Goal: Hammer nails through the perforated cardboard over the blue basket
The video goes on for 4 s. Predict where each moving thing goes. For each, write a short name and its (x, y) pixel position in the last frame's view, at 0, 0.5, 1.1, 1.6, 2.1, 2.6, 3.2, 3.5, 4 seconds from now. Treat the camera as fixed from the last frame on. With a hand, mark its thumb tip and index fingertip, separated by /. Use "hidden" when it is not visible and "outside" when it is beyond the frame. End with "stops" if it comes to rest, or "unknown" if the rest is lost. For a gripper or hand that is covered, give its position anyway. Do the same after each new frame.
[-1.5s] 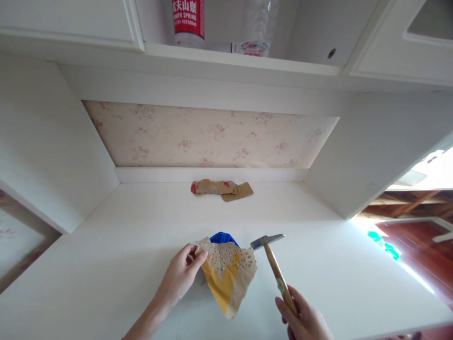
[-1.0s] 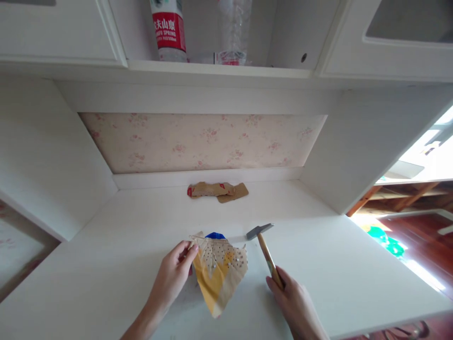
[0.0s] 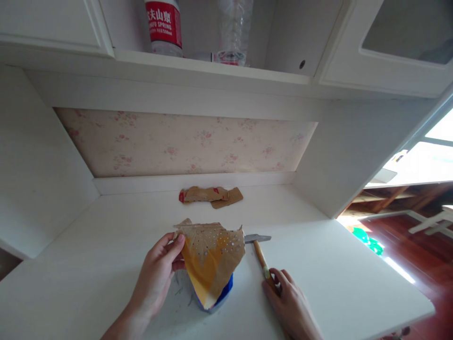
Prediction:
wooden-handled hammer: (263, 263) (250, 238) stops
perforated cardboard with yellow tape: (211, 258) (204, 229) (201, 219) (203, 222) (197, 221) (195, 221) (195, 221) (192, 225) (191, 224)
left hand: (187, 238)/(186, 244) (183, 215)/(185, 218) (181, 209)/(183, 211) (185, 214)/(187, 216) (192, 219)/(193, 214) (190, 219)/(194, 217) (189, 219)/(191, 216) (182, 214)/(187, 212) (186, 216)/(190, 214)
right hand: (269, 280)/(268, 273) (240, 237)/(240, 238) (211, 220)/(214, 216) (214, 221)/(220, 212) (214, 221)/(213, 219) (214, 222)/(209, 224) (214, 222)/(209, 223) (211, 223)/(208, 227) (211, 223)/(207, 227)

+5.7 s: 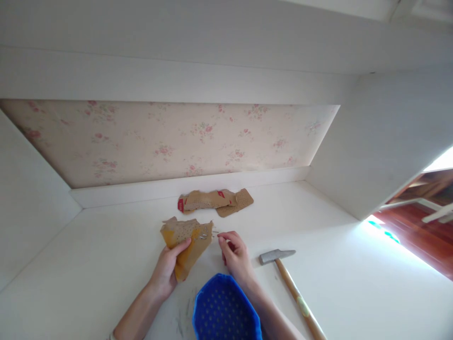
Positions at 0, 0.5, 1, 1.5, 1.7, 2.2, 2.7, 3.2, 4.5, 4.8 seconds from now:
perforated cardboard with yellow tape: (187, 243) (188, 244) (188, 246) (191, 248) (192, 249) (191, 248) (189, 243) (195, 243) (197, 243) (191, 237)
left hand: (192, 241)/(193, 235) (191, 242)/(195, 238) (193, 245)/(194, 239) (196, 247)/(197, 241) (195, 246)/(198, 240) (196, 245)/(198, 241) (194, 241)/(193, 233) (202, 247)/(197, 239) (198, 246)/(195, 246) (193, 240)/(190, 239)
right hand: (219, 237)/(214, 238) (218, 236)/(215, 240) (215, 239)/(213, 238) (217, 240)/(215, 243) (217, 240)/(213, 243) (217, 243)/(213, 245) (226, 237)/(224, 229) (213, 244)/(216, 235) (215, 254)/(212, 263) (223, 244)/(219, 248)

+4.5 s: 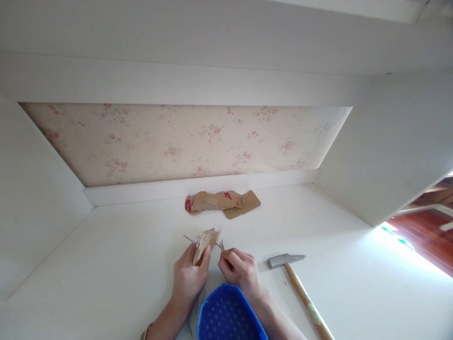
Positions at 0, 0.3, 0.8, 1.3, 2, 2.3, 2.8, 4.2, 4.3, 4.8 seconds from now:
perforated cardboard with yellow tape: (205, 244) (199, 238) (194, 238) (201, 240) (189, 237) (198, 241) (203, 244) (210, 247) (209, 247) (194, 237)
left hand: (206, 247)/(202, 246) (201, 241)/(198, 240) (200, 237)/(196, 234) (205, 242)/(203, 239) (195, 236)/(193, 236) (192, 235)/(196, 237) (212, 248)/(211, 242) (211, 251)/(211, 246) (210, 251)/(209, 248) (199, 241)/(196, 239)
right hand: (223, 256)/(220, 265) (231, 246)/(226, 250) (231, 248)/(225, 253) (223, 248)/(221, 245) (224, 249)/(221, 253) (226, 247)/(222, 246) (225, 246)/(221, 249) (225, 250)/(224, 254) (226, 251)/(224, 256) (228, 252)/(225, 255)

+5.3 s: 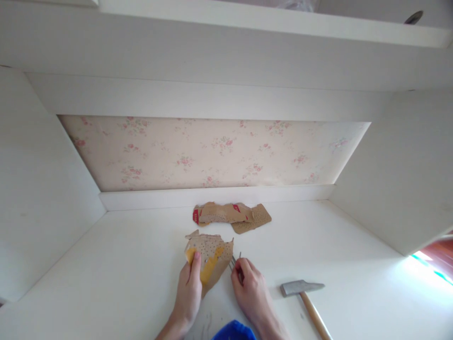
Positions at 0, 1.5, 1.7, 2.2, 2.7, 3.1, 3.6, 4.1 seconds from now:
perforated cardboard with yellow tape: (210, 258) (218, 260) (208, 256) (196, 250) (214, 266) (218, 270) (208, 258) (222, 261)
left hand: (198, 252)/(206, 250) (213, 262)/(217, 266) (203, 253)/(206, 257) (200, 248)/(194, 240) (213, 259)/(212, 247) (221, 268)/(219, 256) (214, 257)/(212, 246) (221, 265)/(221, 265)
right hand: (237, 270)/(235, 276) (228, 274)/(226, 282) (236, 271)/(234, 279) (240, 260)/(238, 267) (235, 273)/(226, 266) (239, 274)/(228, 278) (243, 264)/(240, 262) (231, 270)/(231, 283)

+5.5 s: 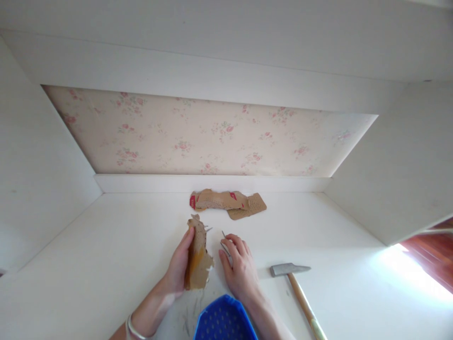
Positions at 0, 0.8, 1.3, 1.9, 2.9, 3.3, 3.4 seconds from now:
perforated cardboard with yellow tape: hidden (203, 285) (208, 286) (217, 248) outside outside outside
right hand: (225, 251)/(221, 243) (224, 252)/(219, 248) (226, 253)/(218, 248) (251, 240)/(243, 239) (214, 312)/(195, 296) unknown

